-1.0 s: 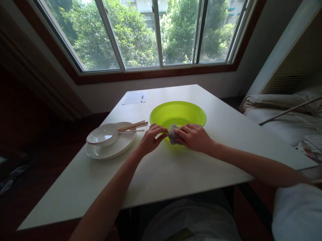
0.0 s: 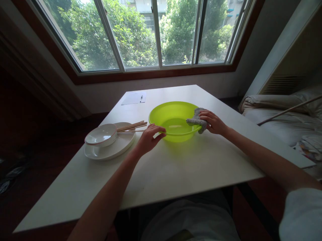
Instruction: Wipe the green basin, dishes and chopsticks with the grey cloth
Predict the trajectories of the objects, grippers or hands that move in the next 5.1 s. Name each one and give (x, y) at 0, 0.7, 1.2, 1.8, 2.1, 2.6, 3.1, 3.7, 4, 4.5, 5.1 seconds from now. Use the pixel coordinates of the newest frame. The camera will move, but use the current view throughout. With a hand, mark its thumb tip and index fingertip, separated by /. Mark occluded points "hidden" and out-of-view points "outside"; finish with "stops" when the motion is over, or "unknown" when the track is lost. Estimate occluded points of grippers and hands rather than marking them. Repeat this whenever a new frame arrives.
grey cloth: (198, 120) (176, 133) (176, 132) (196, 119) (195, 121) (181, 129) (170, 133) (191, 123) (192, 117) (192, 123) (173, 134)
right hand: (204, 126)/(198, 120) (175, 136)/(176, 130) (178, 138)/(177, 130) (201, 126)/(196, 118) (199, 128)/(194, 121) (184, 134)/(183, 126) (170, 137)/(170, 130) (196, 129)/(190, 123) (198, 123)/(192, 117) (195, 128)/(190, 123) (172, 135)/(174, 131)

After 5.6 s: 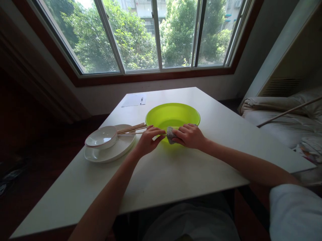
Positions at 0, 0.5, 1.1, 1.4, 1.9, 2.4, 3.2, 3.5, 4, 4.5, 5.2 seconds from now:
grey cloth: (172, 135) (192, 125) (194, 121) (184, 131) (171, 138) (192, 128) (189, 132) (173, 138) (181, 136) (192, 118) (179, 137)
left hand: (165, 136)/(167, 135) (165, 137)/(166, 135) (162, 135)/(162, 134) (162, 136)/(164, 135) (165, 139)/(164, 139) stops
right hand: (172, 140)/(173, 132) (198, 130)/(191, 125) (198, 127)/(193, 122) (186, 135)/(186, 129) (172, 143)/(173, 135) (196, 134)/(191, 126) (190, 137)/(187, 131) (173, 142)/(172, 132) (184, 141)/(180, 132) (200, 125)/(194, 118) (182, 141)/(179, 133)

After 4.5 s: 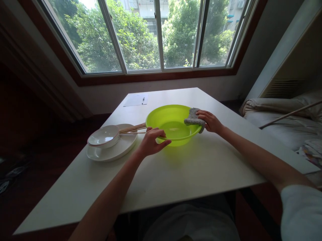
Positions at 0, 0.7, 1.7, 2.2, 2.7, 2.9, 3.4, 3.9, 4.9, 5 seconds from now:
green plastic basin: (174, 125) (175, 124) (177, 112) (181, 94) (174, 106) (176, 105) (176, 104) (180, 104) stops
grey cloth: (195, 119) (182, 138) (214, 107) (203, 83) (180, 93) (183, 93) (180, 107) (187, 100) (182, 109) (180, 113)
left hand: (171, 141)/(164, 141) (172, 141)/(166, 140) (168, 122)/(165, 125) (174, 108)/(171, 113) (168, 114)/(169, 116) (160, 113)/(166, 122) (163, 113)/(166, 120) (169, 116)/(170, 124) (167, 114)/(169, 122) (166, 113)/(168, 121)
right hand: (203, 126)/(196, 118) (185, 141)/(182, 134) (230, 101)/(223, 104) (216, 75)/(209, 77) (178, 106)/(174, 94) (176, 109)/(172, 93) (171, 125)/(166, 111) (176, 114)/(175, 96) (174, 124)/(170, 111) (173, 130)/(166, 121)

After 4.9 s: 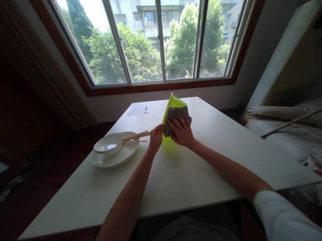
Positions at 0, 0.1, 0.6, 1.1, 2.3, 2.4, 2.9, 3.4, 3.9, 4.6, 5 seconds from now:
green plastic basin: (175, 117) (175, 116) (176, 117) (175, 120) (177, 123) (177, 122) (180, 120) (175, 123) (180, 127) (178, 125) (180, 122)
grey cloth: (177, 120) (176, 123) (179, 117) (183, 110) (188, 111) (185, 113) (173, 131) (180, 118) (191, 124) (188, 127) (191, 125)
left hand: (163, 125)/(165, 131) (163, 124)/(165, 130) (163, 124)/(164, 131) (161, 125)/(163, 133) (162, 126)/(164, 135) (162, 125)/(164, 135) (163, 124)/(161, 134) (159, 124)/(159, 136) (175, 128)/(172, 130) (172, 116)/(176, 115) (173, 114)/(170, 114)
right hand: (170, 133)/(167, 122) (170, 138)/(164, 130) (171, 128)/(169, 116) (180, 116)/(182, 103) (187, 113)/(190, 105) (182, 119)/(185, 110) (168, 145)/(160, 140) (181, 120)/(180, 110) (192, 125)/(192, 115) (188, 130)/(187, 119) (194, 129)/(190, 119)

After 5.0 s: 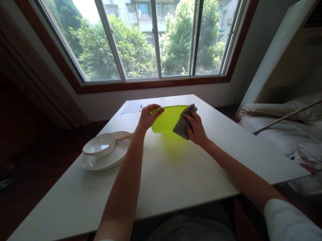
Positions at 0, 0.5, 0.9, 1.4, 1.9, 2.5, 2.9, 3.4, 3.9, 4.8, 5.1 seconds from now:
grey cloth: (185, 123) (182, 123) (187, 120) (191, 118) (180, 120) (192, 120) (182, 121) (193, 121) (188, 121) (194, 121) (190, 123)
left hand: (164, 109)/(161, 109) (165, 109)/(162, 112) (161, 108)/(159, 111) (159, 107)/(158, 110) (162, 108)/(160, 111) (156, 109)/(155, 112) (159, 111)/(158, 113) (156, 111)/(156, 113) (158, 111)/(158, 111) (153, 111)/(153, 117) (161, 113)/(157, 116)
right hand: (188, 126)/(184, 115) (173, 133)/(175, 129) (181, 131)/(181, 116) (190, 126)/(190, 111) (171, 136)/(163, 122) (192, 125)/(192, 111) (173, 133)/(168, 120) (194, 125)/(195, 112) (183, 129)/(182, 116) (193, 127)/(193, 114) (188, 129)/(189, 115)

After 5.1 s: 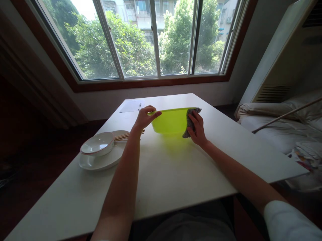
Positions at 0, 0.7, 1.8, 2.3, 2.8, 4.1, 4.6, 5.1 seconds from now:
grey cloth: (191, 122) (196, 120) (200, 123) (200, 120) (199, 120) (184, 123) (182, 123) (195, 120)
left hand: (162, 113)/(158, 115) (156, 114)/(152, 118) (155, 110)/(155, 110) (157, 113)/(157, 117) (160, 114)/(161, 112) (170, 113)/(169, 111) (170, 114)/(165, 113) (154, 111)/(149, 114)
right hand: (189, 128)/(190, 115) (196, 120)/(198, 110) (203, 120)/(201, 111) (200, 121)/(202, 110) (200, 120)/(202, 110) (178, 134)/(178, 119) (178, 134)/(177, 120) (195, 121)/(197, 109)

